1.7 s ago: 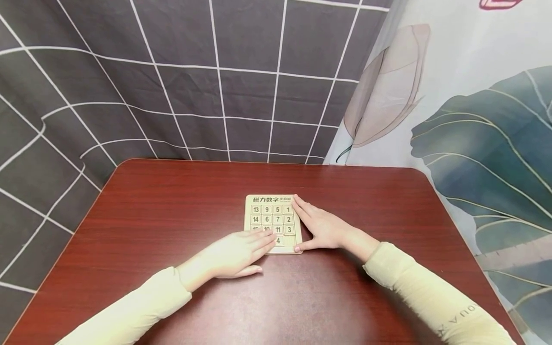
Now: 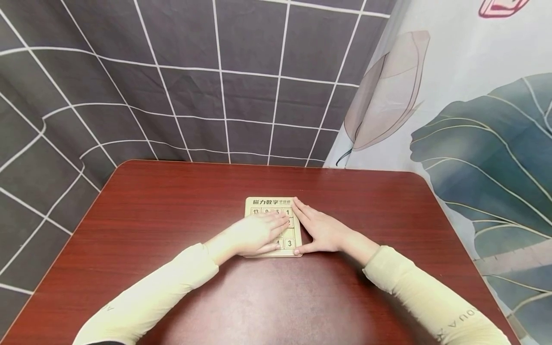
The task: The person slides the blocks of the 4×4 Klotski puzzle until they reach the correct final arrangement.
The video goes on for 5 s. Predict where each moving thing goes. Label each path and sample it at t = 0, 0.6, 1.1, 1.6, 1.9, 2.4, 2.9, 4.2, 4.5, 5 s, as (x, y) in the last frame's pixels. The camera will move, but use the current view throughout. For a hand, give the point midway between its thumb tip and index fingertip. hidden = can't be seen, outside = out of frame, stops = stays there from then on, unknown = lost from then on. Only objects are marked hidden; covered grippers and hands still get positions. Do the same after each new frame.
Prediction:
number 5 tile: (277, 212) (277, 212) (277, 212) (277, 212) (277, 212) (287, 212) stops
number 9 tile: (267, 212) (267, 212) hidden hidden hidden hidden (267, 212) (278, 213) stops
left hand: (287, 237) (288, 238) (289, 227) (285, 233) (278, 225) (287, 226) (268, 221) (252, 224) (256, 224) (265, 227)

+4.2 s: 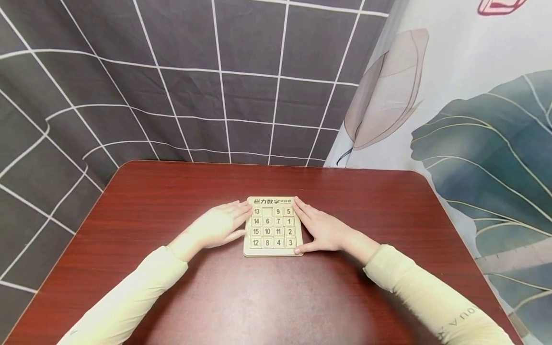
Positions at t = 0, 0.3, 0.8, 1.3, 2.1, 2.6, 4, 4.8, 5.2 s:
number 12 tile: (255, 242) (255, 242) (255, 242) (255, 242) (255, 242) (255, 242) (256, 232) stops
number 8 tile: (267, 242) (267, 242) (267, 242) (267, 242) (267, 242) (267, 242) (267, 242) (257, 243) (256, 243)
left hand: (253, 223) (256, 223) (265, 226) (255, 231) (254, 241) (256, 240) (255, 246) (257, 260) (258, 259)

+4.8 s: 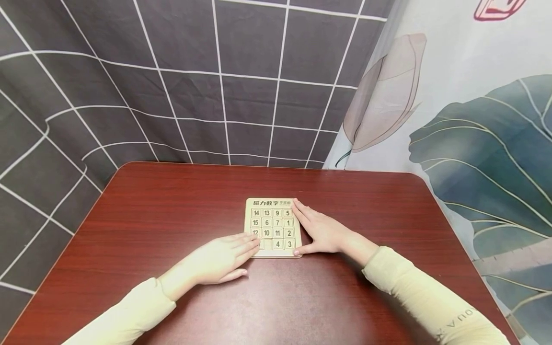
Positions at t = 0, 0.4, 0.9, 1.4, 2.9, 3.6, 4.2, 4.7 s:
number 4 tile: (278, 244) (278, 244) (277, 244) (266, 245) hidden hidden hidden hidden
number 2 tile: (289, 233) (289, 233) (289, 233) (289, 233) (288, 234) (289, 244) stops
left hand: (257, 261) (257, 260) (275, 260) (266, 261) (285, 249) (286, 258) (288, 241) (289, 237)

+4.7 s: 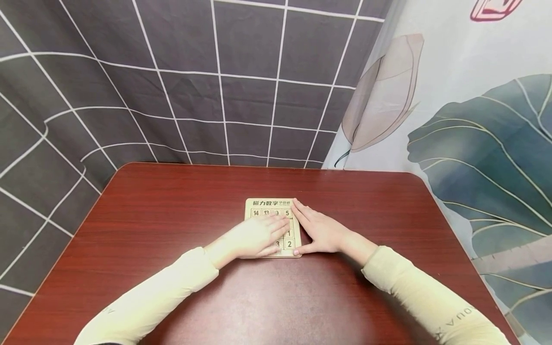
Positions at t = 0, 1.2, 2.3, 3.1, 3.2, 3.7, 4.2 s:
left hand: (288, 237) (282, 229) (272, 225) (277, 227) (275, 227) (252, 227) (265, 227)

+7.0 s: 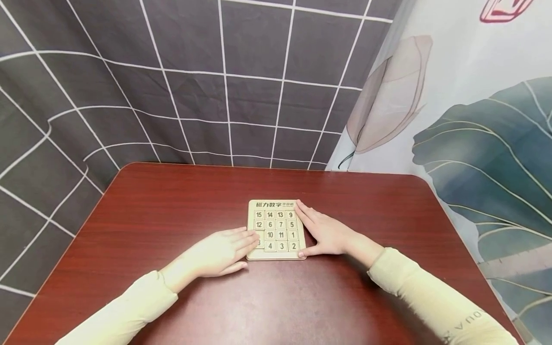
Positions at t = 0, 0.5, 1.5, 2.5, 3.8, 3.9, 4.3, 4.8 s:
number 4 tile: (270, 246) (270, 246) (259, 247) hidden hidden hidden hidden hidden
number 3 tile: (282, 246) (282, 246) (282, 246) (271, 246) hidden hidden hidden hidden
number 1 tile: (292, 235) (292, 235) (292, 235) (292, 235) (293, 235) (293, 235) (293, 246) (294, 246)
left hand: (256, 255) (262, 254) (262, 264) (270, 263) (289, 253) (290, 251) (290, 262) (291, 242)

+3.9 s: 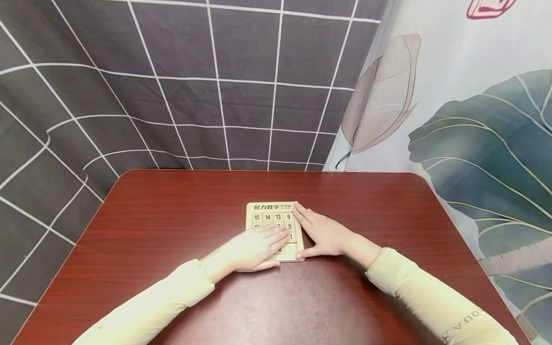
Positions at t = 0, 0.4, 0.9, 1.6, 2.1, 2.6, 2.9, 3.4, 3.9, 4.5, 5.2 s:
number 1 tile: (291, 237) (291, 248) stops
left hand: (288, 252) (288, 263) (289, 244) (289, 251) (288, 231) (287, 240) (278, 232) (286, 232) (276, 232) (275, 231) (254, 230)

